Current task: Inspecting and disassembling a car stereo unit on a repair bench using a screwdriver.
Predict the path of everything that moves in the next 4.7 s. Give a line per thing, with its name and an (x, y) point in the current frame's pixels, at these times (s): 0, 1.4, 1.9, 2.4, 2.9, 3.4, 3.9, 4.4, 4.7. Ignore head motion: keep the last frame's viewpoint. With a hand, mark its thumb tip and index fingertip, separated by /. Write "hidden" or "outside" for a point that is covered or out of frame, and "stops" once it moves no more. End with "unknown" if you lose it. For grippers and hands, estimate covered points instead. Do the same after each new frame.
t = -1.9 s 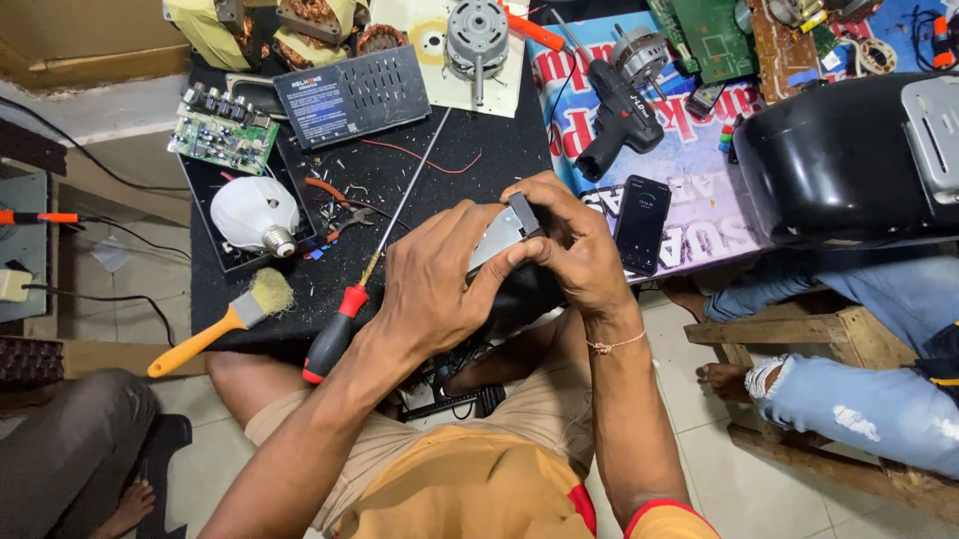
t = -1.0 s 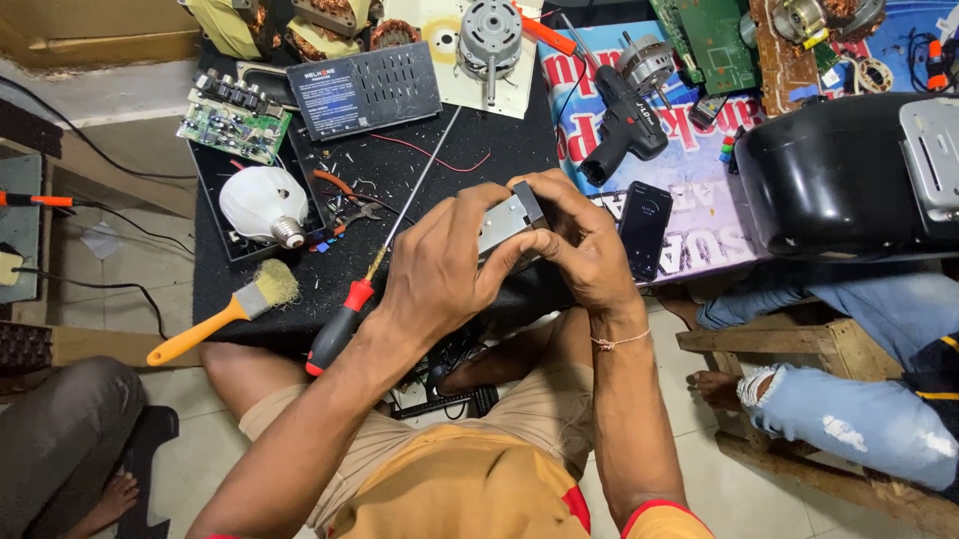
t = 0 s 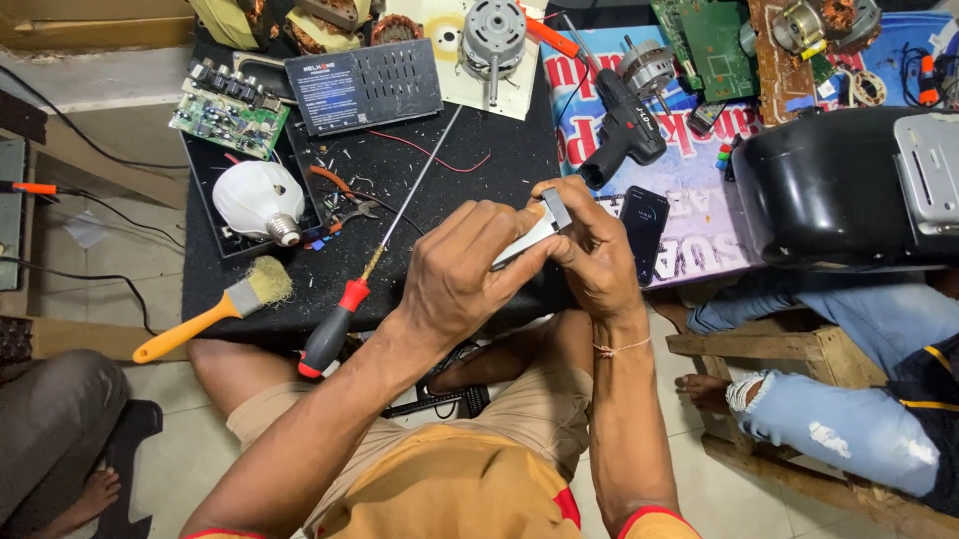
metal stereo chassis with green circuit board: (535, 229) (513, 249) (483, 252) (454, 255) (492, 268) (489, 229) (593, 270) (566, 240) (564, 236)
black vented stereo cover with blue label: (364, 88) (364, 88) (364, 88) (364, 88) (364, 88) (364, 88) (364, 88) (364, 88) (401, 80)
left hand: (554, 237)/(538, 221) (540, 257)/(517, 227) (515, 265)/(489, 194) (490, 265)/(474, 203) (507, 306)/(494, 261) (521, 334)/(540, 323) (430, 269)/(435, 243) (389, 157)/(405, 57) (373, 112)/(374, 26)
right hand: (552, 238)/(536, 193) (541, 255)/(522, 202) (500, 272)/(497, 191) (469, 273)/(485, 188) (584, 287)/(534, 241) (548, 261)/(509, 251) (648, 280)/(588, 223) (621, 242)/(556, 194) (620, 234)/(552, 192)

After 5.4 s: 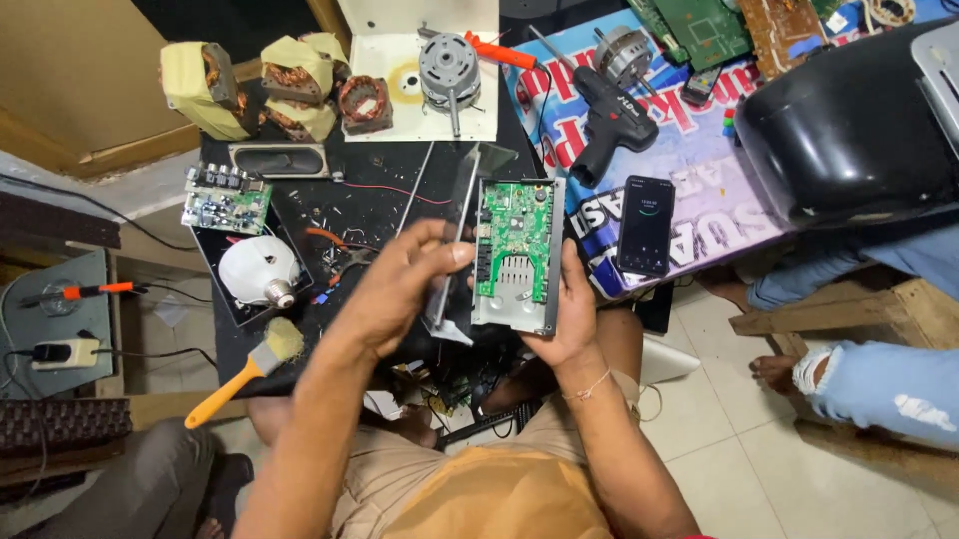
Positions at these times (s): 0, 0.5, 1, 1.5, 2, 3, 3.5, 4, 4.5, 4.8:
metal stereo chassis with green circuit board: (517, 255) (515, 261) (534, 289) (538, 298) (534, 311) (541, 292) (549, 277) (553, 267) (544, 262) (545, 261)
black vented stereo cover with blue label: (456, 232) (458, 246) (472, 263) (486, 273) (486, 285) (503, 275) (510, 260) (518, 252) (506, 250) (506, 249)
left hand: (472, 257)/(466, 236) (486, 269)/(469, 234) (498, 316)/(442, 235) (516, 328)/(455, 240) (509, 345)/(452, 249) (527, 347)/(454, 242) (489, 317)/(464, 260) (484, 303)/(477, 264) (476, 299)/(469, 265) (473, 297)/(471, 264)
right hand: (566, 243)/(512, 229) (553, 253)/(504, 242) (543, 285)/(532, 246) (541, 303)/(530, 255) (538, 323)/(516, 264) (548, 294)/(518, 257) (553, 256)/(515, 241) (561, 242)/(516, 233) stops

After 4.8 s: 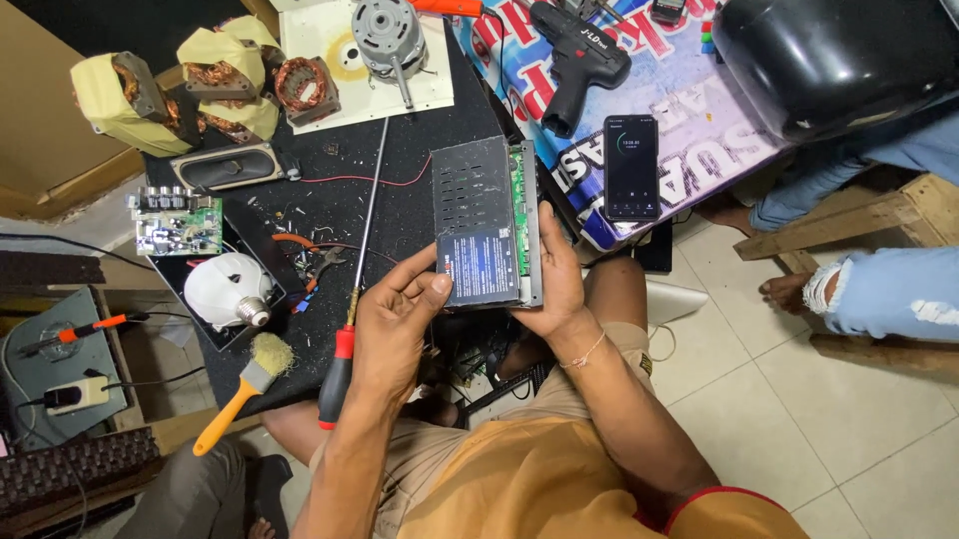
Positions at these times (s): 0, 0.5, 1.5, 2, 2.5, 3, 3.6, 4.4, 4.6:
black vented stereo cover with blue label: (475, 222) (480, 222) (494, 218) (493, 219) (495, 217) (492, 220) (490, 220) (495, 222) (486, 226)
left hand: (449, 278)/(444, 242) (455, 283)/(443, 246) (456, 284)/(452, 246) (454, 286)/(455, 248) (455, 285)/(459, 269) (447, 288)/(455, 277) (445, 296)/(455, 287) (471, 311)/(466, 283) (456, 286)/(463, 267)

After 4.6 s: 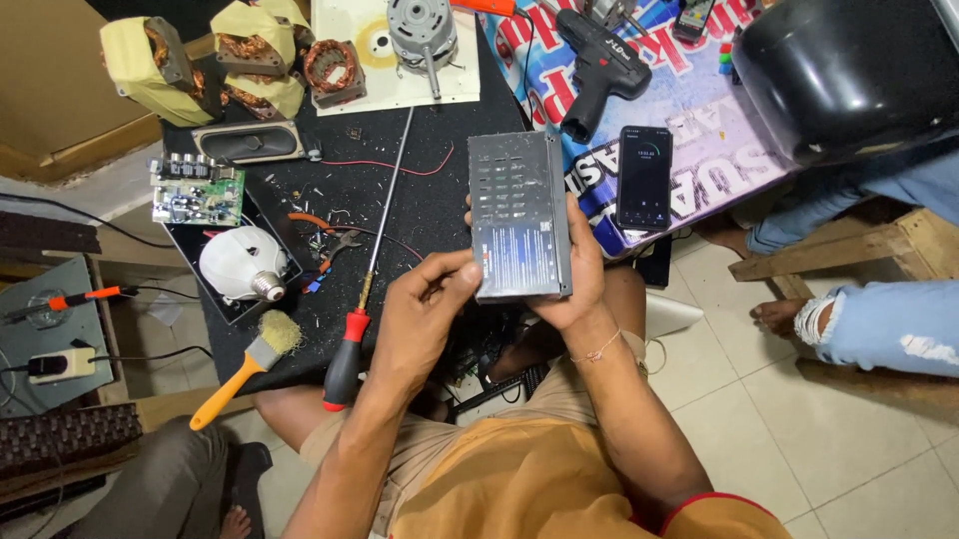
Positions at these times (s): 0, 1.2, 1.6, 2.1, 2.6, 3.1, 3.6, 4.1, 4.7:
metal stereo chassis with green circuit board: (559, 216) (518, 230) (525, 223) (513, 234) stops
black vented stereo cover with blue label: (512, 216) (451, 225) (477, 291) (467, 404) (495, 367) (506, 369) (487, 331) (427, 268) (458, 382)
left hand: (480, 272)/(485, 255) (432, 270)/(450, 247) (422, 316)/(464, 287) (431, 312)/(468, 330) (491, 321)/(453, 319) (495, 336)/(453, 327) (449, 303)/(431, 305) (396, 260)/(434, 297) (414, 270)/(415, 310)
right hand: (566, 185)/(506, 178) (564, 202)/(512, 200) (564, 203)/(514, 199) (559, 195)/(497, 193) stops

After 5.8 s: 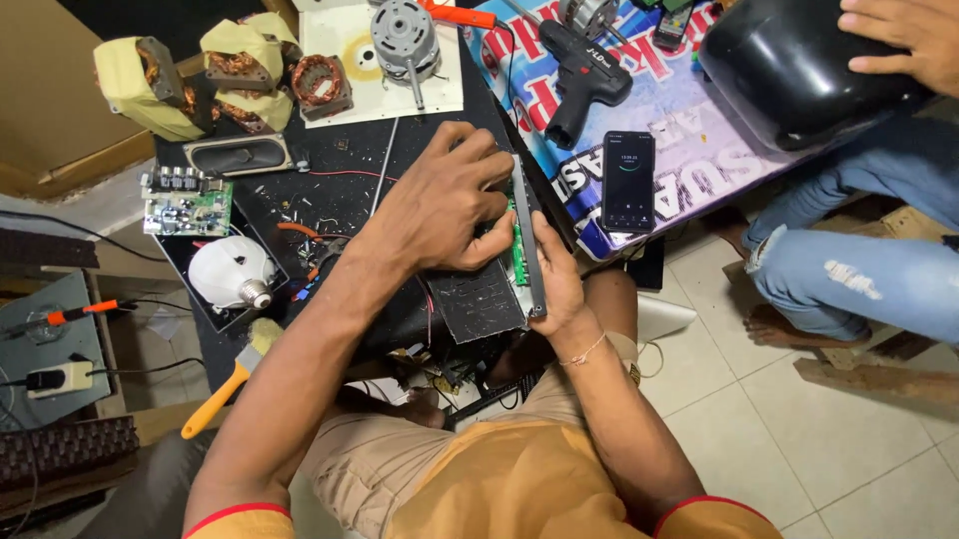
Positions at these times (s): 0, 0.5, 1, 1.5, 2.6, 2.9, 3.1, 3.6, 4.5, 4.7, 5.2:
metal stereo chassis with green circuit board: (521, 244) (529, 271) (529, 248) (515, 230) (513, 234) (511, 234) (503, 233) (516, 233) (521, 238) (518, 239) (511, 240)
black vented stereo cover with blue label: (469, 280) (480, 284) (486, 261) (474, 223) (463, 232) (452, 233) (435, 239) (466, 225) (479, 228) (473, 228) (464, 227)
left hand: (520, 210)/(473, 220) (539, 215)/(493, 225) (543, 170)/(512, 164) (505, 218)/(425, 162) (499, 284)/(405, 193) (492, 289)/(394, 193) (486, 295)/(379, 200) (495, 282)/(416, 181) (508, 277)/(430, 184) (504, 276)/(428, 183) (498, 274)/(419, 186)
right hand: (532, 216)/(491, 220) (534, 215)/(500, 221) (533, 210)/(486, 209) (533, 212)/(487, 209) (512, 231)/(510, 187) (508, 231)/(507, 184) (514, 239)/(510, 200) (516, 243)/(513, 200) (515, 252)/(514, 199) (515, 251)/(513, 200) (527, 233)/(500, 221)

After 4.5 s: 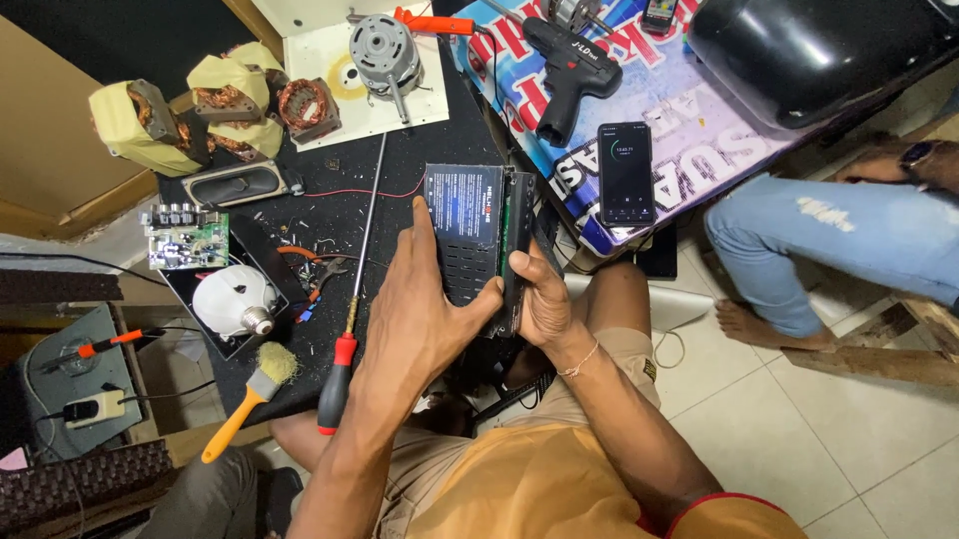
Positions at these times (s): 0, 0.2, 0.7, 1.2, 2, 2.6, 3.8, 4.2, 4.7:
metal stereo chassis with green circuit board: (515, 243) (513, 244) (505, 245) (518, 242) (519, 241) (512, 247) (428, 271) (410, 293) (401, 289)
black vented stereo cover with blue label: (465, 240) (459, 240) (450, 240) (474, 236) (472, 237) (464, 248) (373, 287) (352, 315) (345, 310)
left hand: (497, 287)/(414, 200) (493, 286)/(411, 199) (485, 286)/(403, 202) (506, 279)/(424, 200) (508, 265)/(427, 198) (497, 280)/(419, 209) (408, 326)/(319, 255) (380, 361)/(305, 285) (370, 349)/(301, 278)
right hand: (510, 258)/(506, 204) (510, 256)/(505, 204) (520, 237)/(493, 227) (531, 227)/(482, 222) (530, 211)/(490, 237) (508, 251)/(505, 208) (398, 330)/(406, 199) (375, 359)/(392, 223) (363, 344)/(382, 221)

